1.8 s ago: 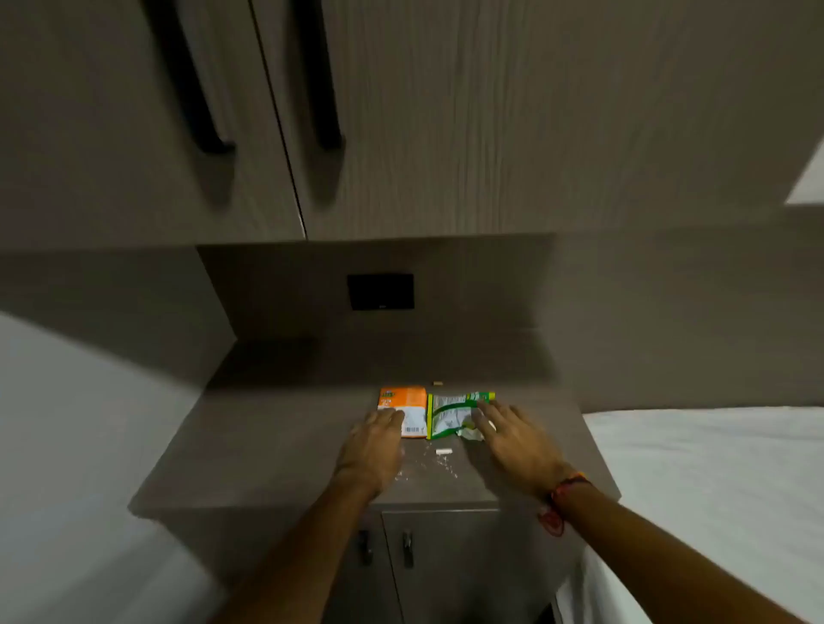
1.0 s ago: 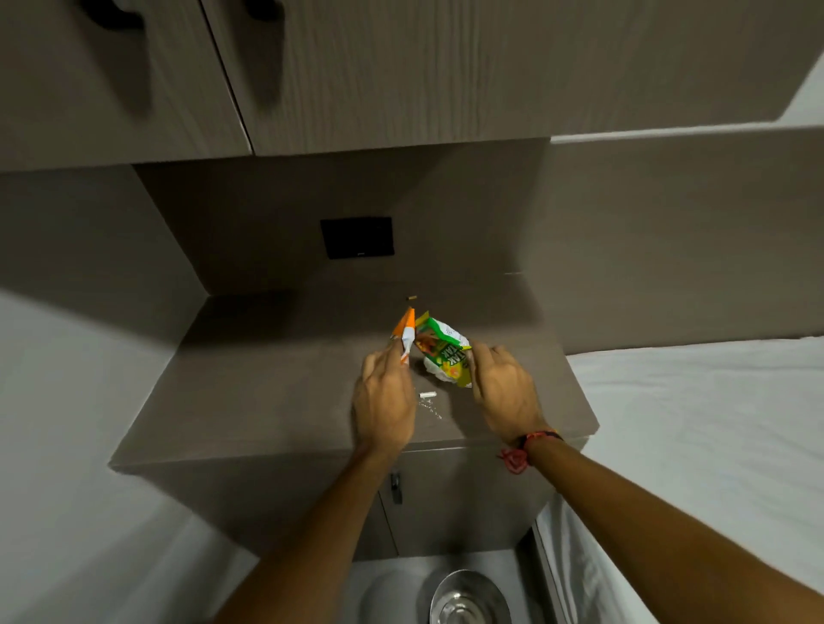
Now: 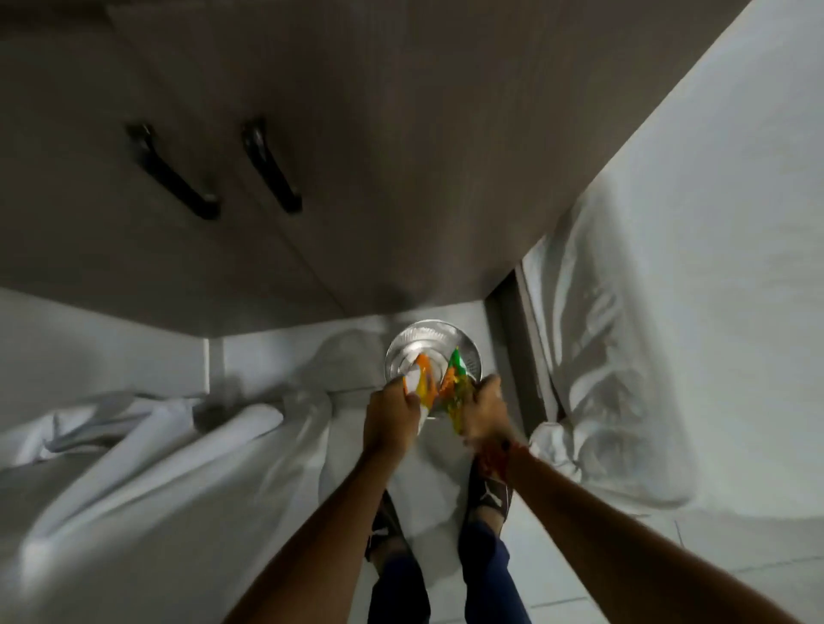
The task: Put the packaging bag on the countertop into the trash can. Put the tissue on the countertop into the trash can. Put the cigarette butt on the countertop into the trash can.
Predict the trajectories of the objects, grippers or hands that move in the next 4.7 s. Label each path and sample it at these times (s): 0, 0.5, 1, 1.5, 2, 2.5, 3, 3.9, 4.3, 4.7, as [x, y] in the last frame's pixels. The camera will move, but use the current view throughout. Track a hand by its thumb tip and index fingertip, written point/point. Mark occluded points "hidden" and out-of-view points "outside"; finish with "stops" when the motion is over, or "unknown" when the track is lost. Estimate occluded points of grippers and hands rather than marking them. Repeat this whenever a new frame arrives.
green and yellow packet: [457, 383] [441, 367] stops
large white tissue: outside outside outside outside [502, 338] [415, 370] stops
small white tissue scrap: hidden hidden hidden outside [433, 336] [416, 382] hidden hidden hidden hidden
left hand: [413, 393]/[410, 391] [411, 335]/[414, 317] outside outside [432, 338]/[434, 329] [407, 408]/[412, 386] [330, 116]/[342, 93] outside outside outside
right hand: [461, 389]/[478, 384] [448, 331]/[439, 322] outside outside [508, 357]/[506, 361] [457, 405]/[459, 404] [345, 31]/[322, 9] outside outside outside

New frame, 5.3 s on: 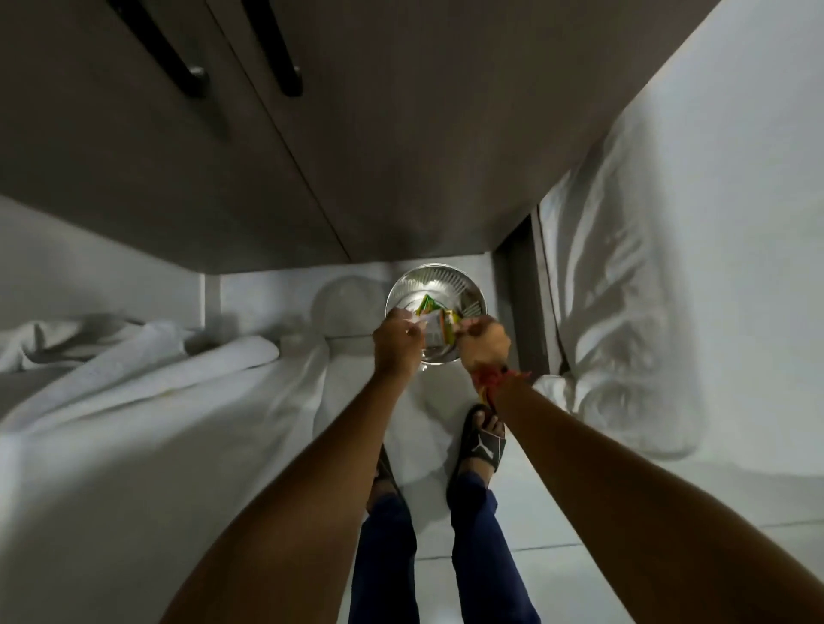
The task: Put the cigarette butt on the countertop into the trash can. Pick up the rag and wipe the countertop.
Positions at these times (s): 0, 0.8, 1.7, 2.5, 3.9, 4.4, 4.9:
green rag: hidden outside hidden [390, 335] hidden hidden hidden
round metal trash can: [435, 313] [435, 313] [435, 313] [435, 313] [485, 113] [502, 41] [527, 105]
left hand: [418, 328]/[413, 325] outside outside [382, 362]/[386, 323] unknown
right hand: [460, 332]/[462, 331] outside outside [447, 378]/[440, 350] [617, 316]/[532, 206] [618, 222]/[565, 121] [636, 300]/[539, 219]

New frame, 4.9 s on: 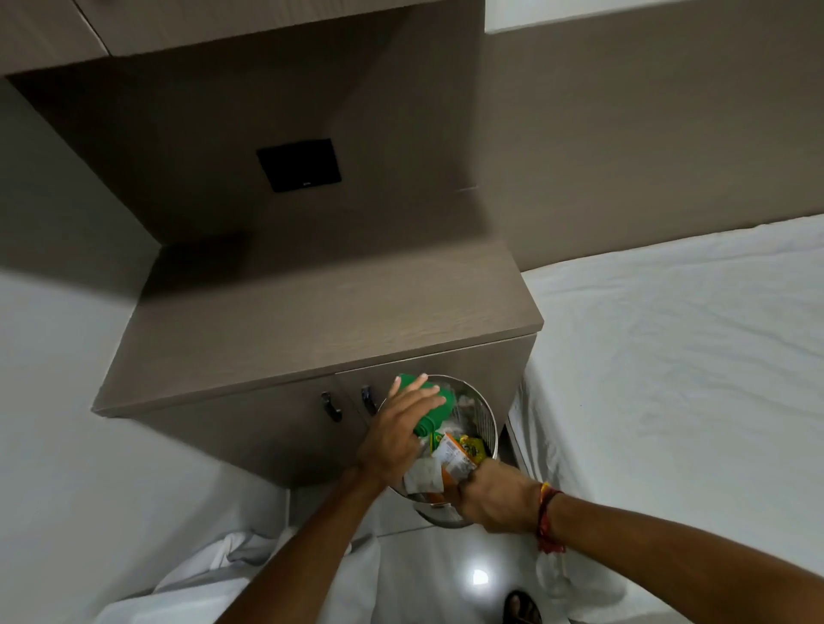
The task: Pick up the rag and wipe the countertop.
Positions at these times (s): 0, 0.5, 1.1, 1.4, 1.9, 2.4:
green rag: [426, 401] [382, 470] [392, 512] [390, 505] [214, 568] outside
round metal trash can: [444, 446] [444, 477] [447, 489] [449, 501] stops
left hand: [406, 438]/[439, 397] [376, 491]/[378, 454] [387, 533]/[391, 499] [388, 533]/[390, 491] [184, 581]/[155, 552] outside
right hand: [472, 498]/[445, 482] [476, 548]/[458, 519] [458, 539]/[456, 533] [428, 492]/[415, 505] [222, 555]/[220, 538] outside

